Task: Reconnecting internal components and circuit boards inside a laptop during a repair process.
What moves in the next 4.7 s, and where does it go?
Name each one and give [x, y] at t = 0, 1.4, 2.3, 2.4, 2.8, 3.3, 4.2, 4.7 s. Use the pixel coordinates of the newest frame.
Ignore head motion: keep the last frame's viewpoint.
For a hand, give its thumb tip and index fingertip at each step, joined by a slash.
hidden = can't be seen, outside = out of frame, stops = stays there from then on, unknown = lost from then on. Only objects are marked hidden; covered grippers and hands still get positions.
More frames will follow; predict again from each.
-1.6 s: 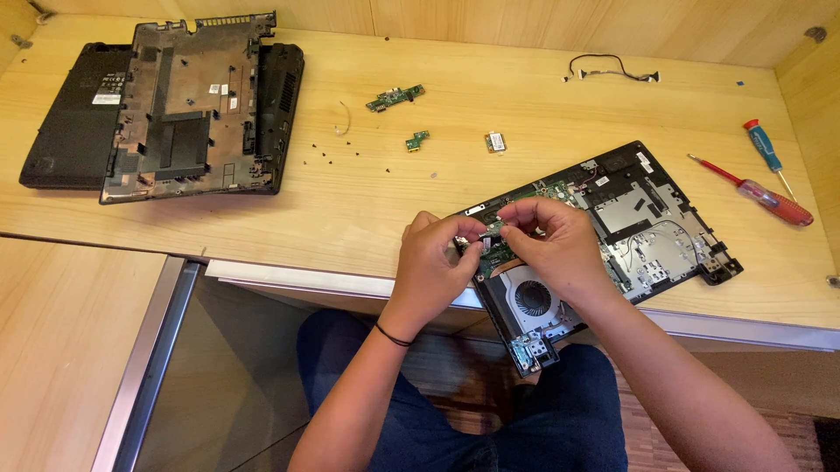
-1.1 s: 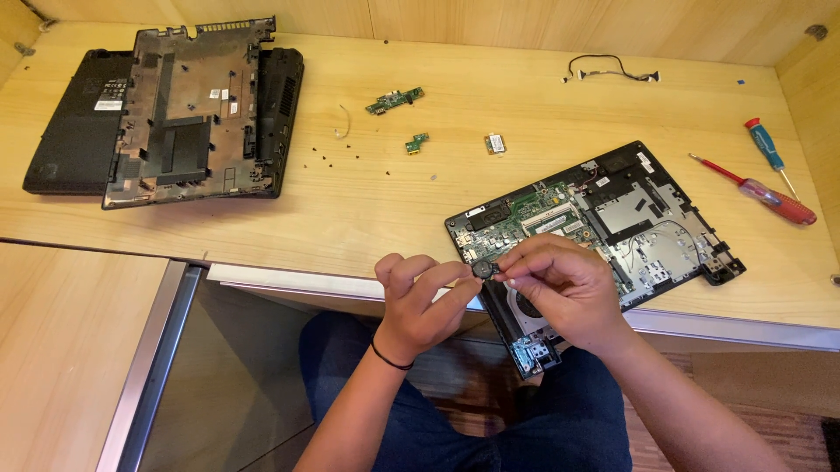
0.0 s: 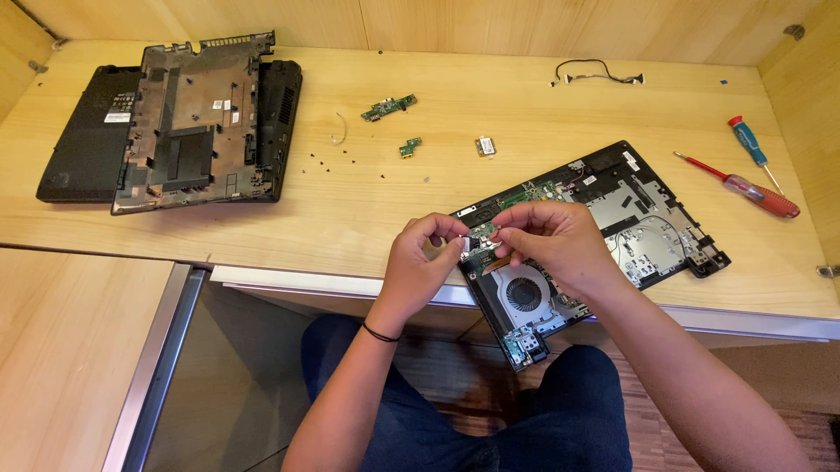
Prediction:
small black speaker module with wire: [474, 241] [457, 257] hidden hidden hidden [462, 257] [467, 262] [487, 206]
left hand: [462, 243]/[467, 234] [472, 258]/[471, 251] [457, 246]/[469, 240] [458, 245]/[469, 239] [458, 247]/[473, 240] [474, 256]/[474, 244] [482, 267]/[479, 255] [484, 200]/[489, 185]
right hand: [500, 236]/[494, 223] [480, 226]/[479, 229] [479, 230]/[483, 230] [481, 229]/[484, 229] [485, 229]/[482, 231] [486, 228]/[482, 235] [498, 225]/[484, 230] [504, 209]/[497, 196]

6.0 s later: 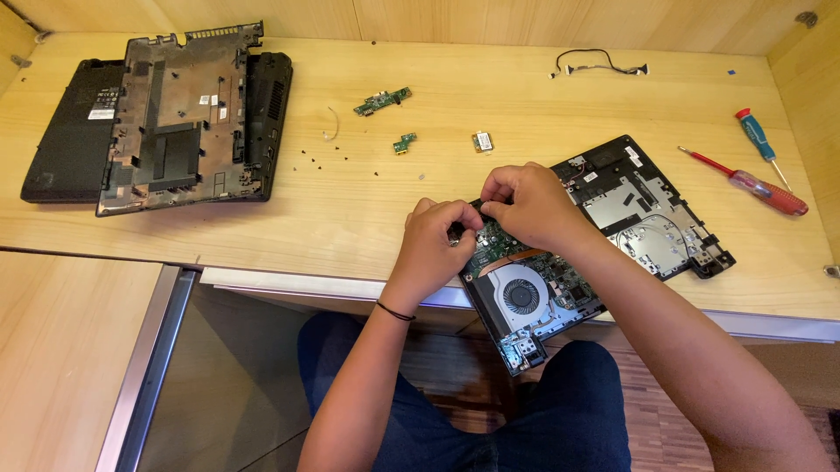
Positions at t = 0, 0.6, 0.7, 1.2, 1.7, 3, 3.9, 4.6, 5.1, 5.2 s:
small black speaker module with wire: [466, 222] [465, 222] [464, 221] [475, 220] [483, 218] [458, 216] [475, 256] stops
left hand: [472, 238]/[479, 230] [472, 233]/[480, 228] [473, 232]/[479, 226] [472, 233]/[481, 227] [482, 233]/[490, 226] [465, 228]/[473, 215] [469, 297]/[465, 261] [474, 290]/[478, 264] [494, 280]/[502, 268] [495, 280]/[500, 275]
right hand: [487, 211]/[485, 206] [491, 211]/[486, 205] [490, 210]/[484, 205] [492, 212]/[486, 207] [497, 220]/[489, 213] [486, 238]/[481, 235] [517, 262]/[514, 268] [515, 262]/[510, 266] [507, 273]/[504, 274] [506, 273]/[505, 274]

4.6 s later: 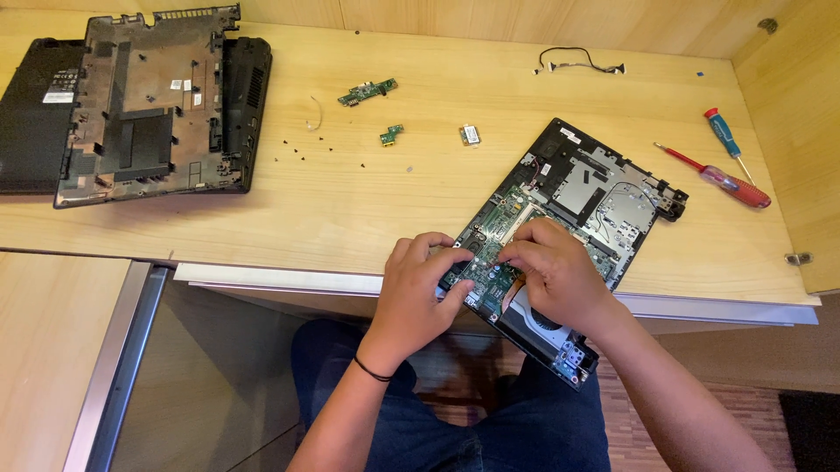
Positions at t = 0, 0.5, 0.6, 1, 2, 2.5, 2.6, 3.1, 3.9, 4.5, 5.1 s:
small black speaker module with wire: [470, 249] [473, 246] [473, 247] [471, 251] [454, 273] [451, 272] [451, 273] [450, 265] [453, 262] [453, 268] [452, 270]
left hand: [468, 281]/[472, 256] [488, 271]/[496, 259] [489, 271]/[494, 267] [480, 270]/[484, 272] [480, 271]/[475, 268] [476, 270]/[475, 260] [477, 270]/[476, 261] [456, 260]/[463, 254] [453, 266]/[464, 258] stops
right hand: [508, 253]/[502, 258] [502, 264]/[498, 265] [501, 263]/[499, 265] [499, 268]/[495, 275] [487, 273]/[484, 276] [485, 272]/[483, 272] [485, 272]/[482, 271] [483, 271]/[485, 274] [474, 276]/[478, 284] [477, 271]/[480, 277] [471, 276]/[475, 280]

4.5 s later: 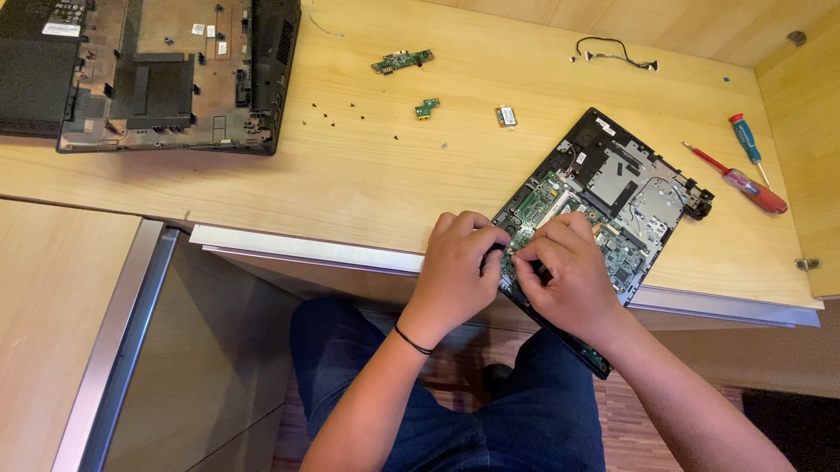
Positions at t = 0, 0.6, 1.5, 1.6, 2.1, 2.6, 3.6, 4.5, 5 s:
small black speaker module with wire: [493, 249] [493, 251] [494, 252] [494, 252] [492, 254] [493, 254] [495, 249] [506, 232] [505, 230]
left hand: [496, 254]/[507, 241] [494, 253]/[506, 243] [496, 254]/[508, 243] [497, 254]/[508, 242] [497, 254]/[510, 246] [496, 253]/[509, 246] [498, 252]/[510, 246] [495, 276]/[504, 246] [497, 275]/[504, 247]

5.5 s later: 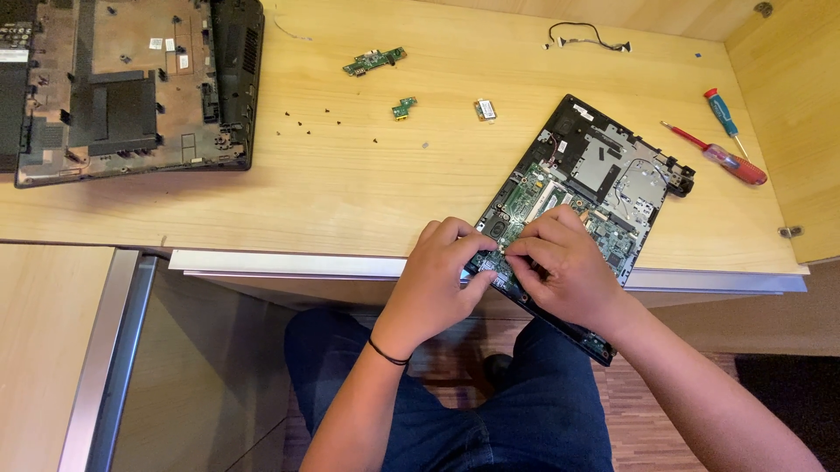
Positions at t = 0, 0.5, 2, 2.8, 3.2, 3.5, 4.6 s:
left hand: [490, 274]/[496, 245] [492, 273]/[498, 245] [492, 266]/[506, 247] [496, 269]/[506, 247] [495, 267]/[506, 246] [495, 266]/[506, 245] [519, 245]/[521, 244]
right hand: [507, 253]/[509, 256] [514, 249]/[515, 254] [517, 264]/[513, 262] [537, 250]/[509, 253] [538, 257]/[510, 248] [536, 255]/[511, 242] [536, 244]/[531, 241]

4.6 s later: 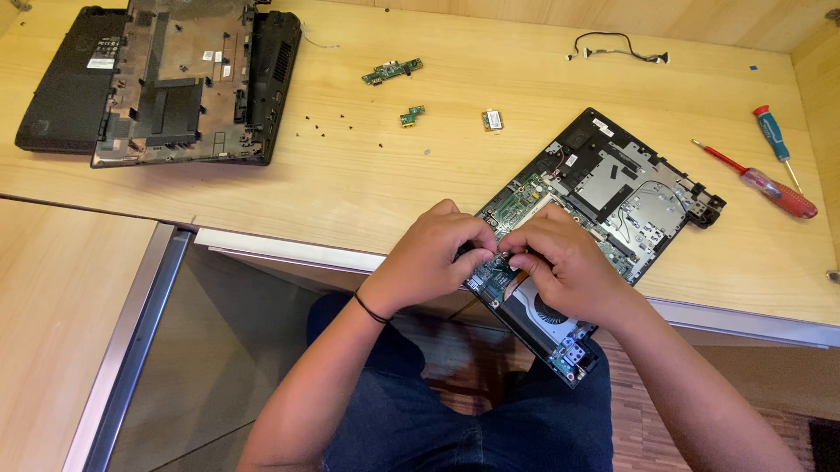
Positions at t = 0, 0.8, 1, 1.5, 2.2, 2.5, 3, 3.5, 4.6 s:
small black speaker module with wire: [471, 245] [465, 230] [461, 232] [452, 245] [454, 246] [458, 250] [460, 247] [459, 247] [463, 239]
left hand: [489, 255]/[489, 254] [489, 241]/[499, 229] [484, 240]/[492, 228] [469, 244]/[477, 239] [469, 249]/[474, 243] [468, 251]/[473, 248] stops
right hand: [506, 256]/[502, 252] [499, 242]/[500, 242] [495, 244]/[496, 247] [489, 247]/[490, 251] [487, 252]/[486, 258] [483, 253]/[486, 258] [480, 254]/[482, 256] [479, 253]/[480, 259] [483, 267]/[476, 260]

